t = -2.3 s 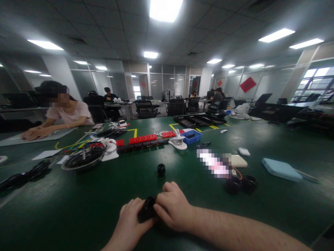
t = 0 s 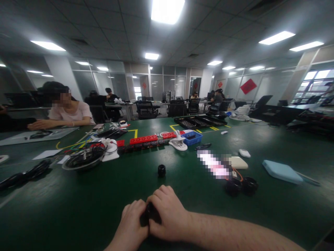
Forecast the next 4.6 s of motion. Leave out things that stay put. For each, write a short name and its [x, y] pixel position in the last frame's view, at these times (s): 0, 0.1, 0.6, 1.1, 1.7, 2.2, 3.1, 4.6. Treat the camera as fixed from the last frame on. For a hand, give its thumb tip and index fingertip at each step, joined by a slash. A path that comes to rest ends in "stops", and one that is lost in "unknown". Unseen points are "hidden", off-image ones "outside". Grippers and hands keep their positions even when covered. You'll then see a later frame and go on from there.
black threaded plastic connector: [149, 213] [149, 214] [149, 215] [151, 214] [149, 220] [147, 213] [148, 208] [150, 210]
left hand: [147, 220]/[150, 218] [146, 221]/[150, 218] [148, 223]/[152, 212] [147, 223]/[150, 218] [143, 222]/[148, 216] [146, 216]/[151, 214] [145, 213]/[148, 214] [151, 219]/[149, 216]
right hand: [152, 222]/[148, 207] [151, 224]/[147, 209] [150, 221]/[146, 208] [150, 223]/[149, 206] [147, 236]/[143, 216] [146, 246]/[148, 231] [150, 234]/[154, 229] [149, 220]/[155, 205]

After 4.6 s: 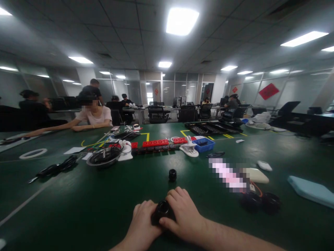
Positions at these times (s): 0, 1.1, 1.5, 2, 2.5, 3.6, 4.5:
black threaded plastic connector: [161, 212] [162, 222] [162, 222] [164, 222] [165, 218] [161, 215] [160, 212]
left hand: [162, 222]/[161, 218] [163, 230]/[164, 221] [169, 230]/[164, 219] [169, 233]/[166, 217] [171, 229]/[165, 216] [158, 222]/[163, 219] [165, 220]/[160, 220]
right hand: [161, 222]/[167, 208] [165, 231]/[158, 216] [162, 233]/[158, 216] [162, 228]/[160, 215] [167, 230]/[161, 209] outside/[160, 235] [169, 217]/[172, 219]

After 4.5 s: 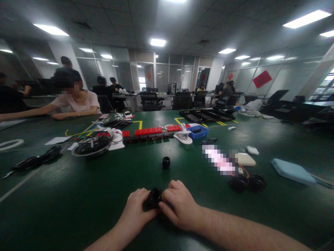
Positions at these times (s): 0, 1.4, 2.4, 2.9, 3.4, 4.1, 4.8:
black threaded plastic connector: [153, 199] [155, 204] [157, 200] [155, 205] [154, 208] [152, 201] [154, 197]
left hand: [158, 205]/[153, 205] [153, 211]/[154, 206] [158, 209]/[156, 204] [153, 210]/[156, 203] [151, 210]/[153, 207] [152, 205]/[153, 206] [152, 204]/[152, 202]
right hand: [162, 204]/[165, 205] [154, 215]/[151, 197] [155, 208]/[154, 193] [154, 216]/[149, 197] [152, 220]/[150, 209] [153, 230]/[154, 221] [158, 216]/[160, 214]

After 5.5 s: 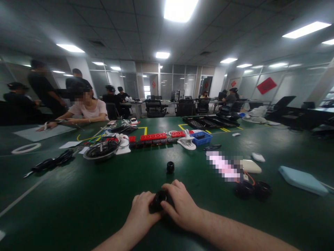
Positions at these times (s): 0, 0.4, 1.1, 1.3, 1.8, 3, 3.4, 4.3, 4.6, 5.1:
black threaded plastic connector: [159, 201] [159, 204] [158, 202] [158, 201] [160, 205] [157, 215] [158, 202] stops
left hand: [164, 208]/[159, 207] [160, 211]/[158, 210] [159, 209]/[159, 207] [157, 206]/[160, 209] [157, 212]/[158, 211] [158, 209]/[159, 202] [156, 207]/[159, 208] [161, 207]/[157, 205] [163, 205]/[158, 206] [164, 207]/[158, 207]
right hand: [163, 203]/[161, 190] [159, 212]/[158, 195] [155, 234]/[152, 216] [157, 229]/[151, 219] [157, 217]/[160, 197] [150, 235]/[153, 210] [154, 234]/[160, 221] [164, 207]/[169, 207] [165, 202]/[169, 202] [164, 200]/[171, 200]

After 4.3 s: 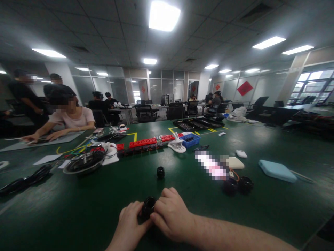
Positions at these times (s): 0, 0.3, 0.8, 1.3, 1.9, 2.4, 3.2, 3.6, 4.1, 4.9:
black threaded plastic connector: [148, 208] [147, 209] [148, 209] [150, 214] [150, 214] [150, 214] [146, 228] [146, 212] [147, 210] [146, 209]
left hand: [151, 216]/[148, 215] [153, 214]/[148, 216] [154, 216]/[148, 217] [148, 223]/[150, 219] [146, 224]/[149, 221] [147, 224]/[149, 221] [149, 220]/[151, 214] [144, 216]/[149, 214] [144, 215]/[146, 217] [150, 215]/[147, 215]
right hand: [153, 216]/[158, 215] [154, 210]/[159, 210] [153, 208]/[160, 207] [145, 227]/[149, 205] [145, 230]/[146, 200] [148, 225]/[147, 202] outside/[141, 222] outside/[148, 232] [146, 239]/[152, 228] [154, 215]/[158, 209]

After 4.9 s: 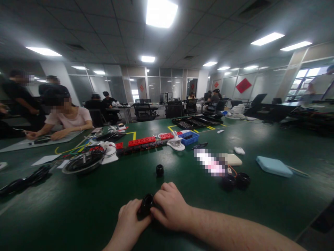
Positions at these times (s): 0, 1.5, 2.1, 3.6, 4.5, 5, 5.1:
black threaded plastic connector: [146, 206] [150, 210] [150, 211] [145, 219] [146, 206] stops
left hand: [150, 212]/[147, 212] [150, 219]/[150, 216] [147, 221]/[149, 217] [148, 214]/[151, 209] [146, 213]/[145, 214] [149, 212]/[146, 212] [150, 213]/[146, 211]
right hand: [153, 211]/[157, 205] [146, 220]/[153, 203] [145, 223]/[149, 203] [142, 247]/[143, 228] [151, 226]/[151, 222] [153, 214]/[156, 212] [153, 213]/[157, 210]

